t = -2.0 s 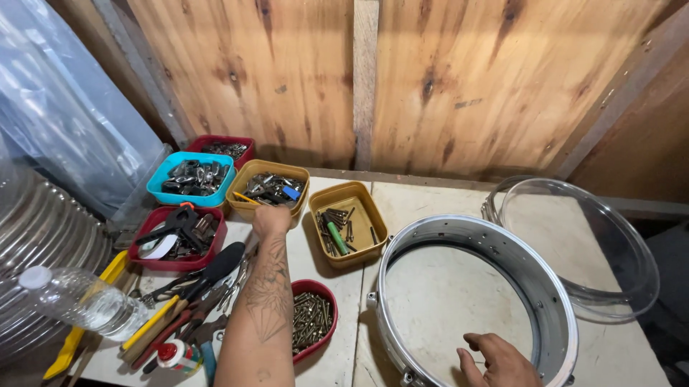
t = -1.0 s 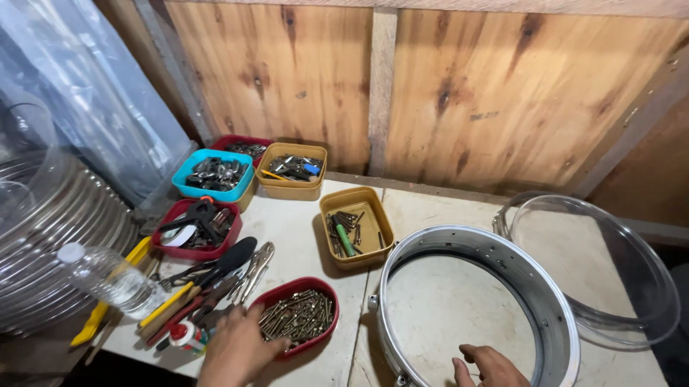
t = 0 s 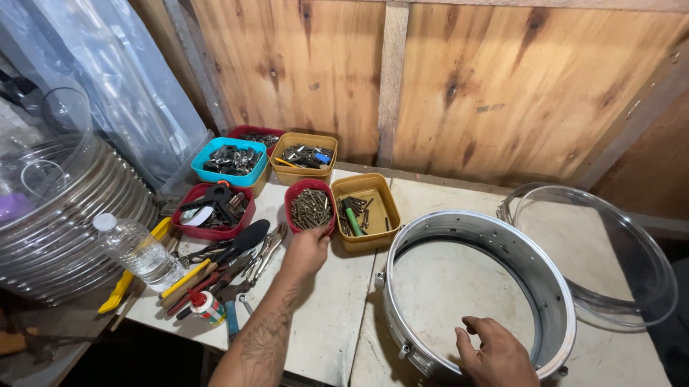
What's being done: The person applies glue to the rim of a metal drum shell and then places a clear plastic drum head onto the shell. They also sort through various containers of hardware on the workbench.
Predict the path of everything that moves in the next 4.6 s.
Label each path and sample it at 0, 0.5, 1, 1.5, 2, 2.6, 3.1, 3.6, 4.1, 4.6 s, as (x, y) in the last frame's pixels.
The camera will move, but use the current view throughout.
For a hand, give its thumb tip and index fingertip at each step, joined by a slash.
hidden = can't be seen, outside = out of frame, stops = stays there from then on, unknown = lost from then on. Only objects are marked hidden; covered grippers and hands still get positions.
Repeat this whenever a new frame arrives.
red oval tub of screws: (310, 209) (306, 206) (294, 188) (288, 192) stops
yellow tub of tension rods: (365, 212) (365, 212) (365, 212) (354, 219) (322, 253) (324, 273) (323, 286) (323, 289) (325, 296) (325, 296)
left hand: (325, 240)/(326, 232) (307, 226)/(307, 224) (325, 198)/(319, 188) (355, 240)/(349, 247) (297, 269)/(263, 269) (324, 315)/(316, 318) (307, 331)/(304, 333) (315, 345)/(307, 335) (350, 308)/(320, 299) (329, 305)/(316, 279)

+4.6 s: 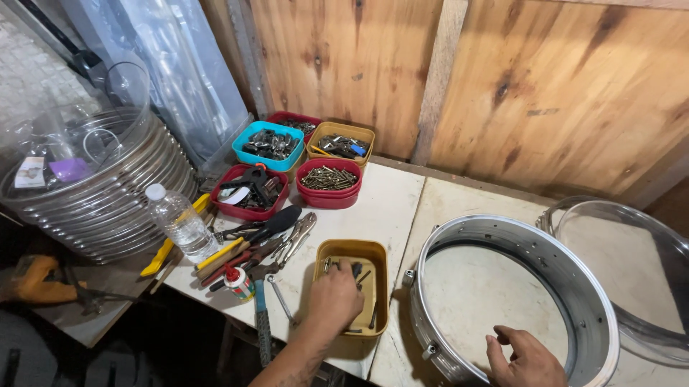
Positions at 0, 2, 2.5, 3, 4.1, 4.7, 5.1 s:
yellow tub of mixed hardware with a blue piece and pencil: (341, 145) (341, 145) (341, 142) (353, 154) (380, 201) stops
left hand: (358, 295)/(347, 268) (276, 187)/(274, 190) (370, 173)/(366, 155) (373, 193)/(373, 167) (339, 199)/(346, 195) (377, 199)/(374, 197) (362, 182)/(362, 180)

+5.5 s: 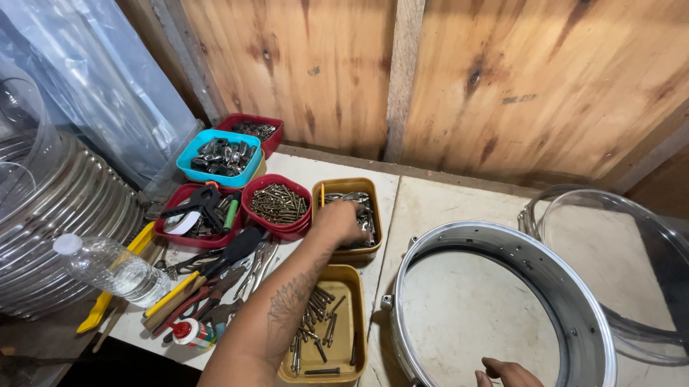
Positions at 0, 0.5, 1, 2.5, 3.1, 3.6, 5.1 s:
yellow tub of mixed hardware with a blue piece and pencil: (347, 219) (347, 219) (347, 219) (365, 207) (369, 203) (368, 211) (372, 225)
left hand: (375, 241)/(362, 213) (336, 222)/(331, 213) (354, 219)/(351, 201) (379, 254)/(375, 235) (376, 238)/(370, 227) (372, 259)/(378, 257) (358, 220)/(365, 215)

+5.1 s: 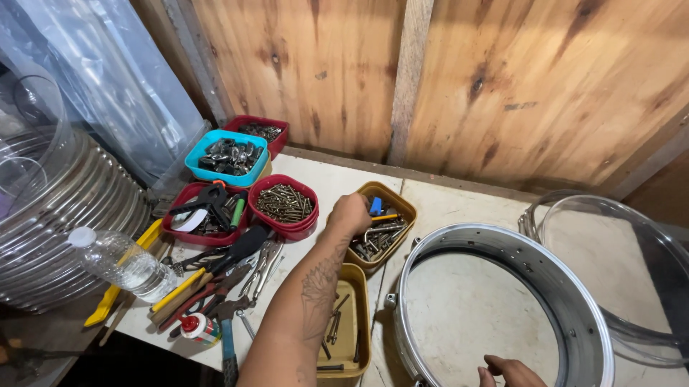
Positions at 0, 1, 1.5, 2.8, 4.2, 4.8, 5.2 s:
yellow tub of mixed hardware with a blue piece and pencil: (376, 224) (372, 224) (372, 224) (372, 224) (377, 228) (359, 184) (341, 172)
left hand: (362, 218)/(369, 214) (363, 247)/(375, 248) (387, 234)/(374, 242) (385, 246)/(370, 230) (380, 265)/(364, 254) (386, 200)/(391, 202) (385, 189)/(374, 184)

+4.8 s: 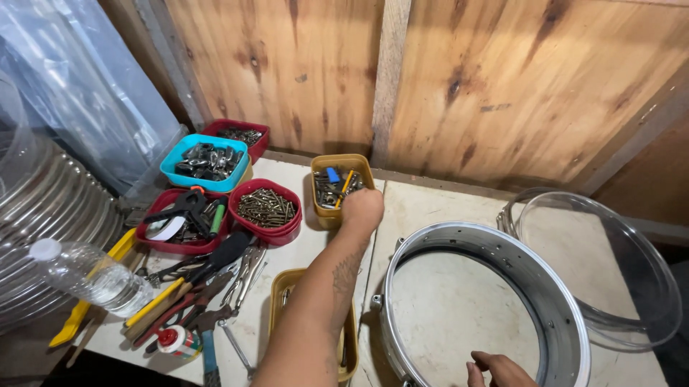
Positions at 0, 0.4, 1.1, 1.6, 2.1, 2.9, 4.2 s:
yellow tub of mixed hardware with a blue piece and pencil: (342, 187) (324, 177) (306, 173) (301, 162) stops
red oval tub of screws: (265, 211) (265, 211) (265, 211) (265, 211) (268, 209) (286, 207) (274, 176)
left hand: (369, 202)/(374, 205) (368, 191)/(357, 187) (319, 190)/(323, 192) (305, 198)/(310, 200) (283, 233)/(267, 233) (310, 234)/(304, 238) (293, 200)/(282, 189)

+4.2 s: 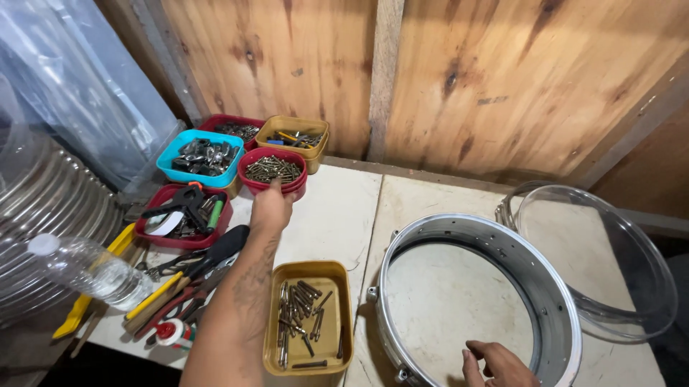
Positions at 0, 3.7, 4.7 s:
left hand: (291, 196)/(280, 184) (299, 366)/(304, 347) (298, 355)/(284, 348)

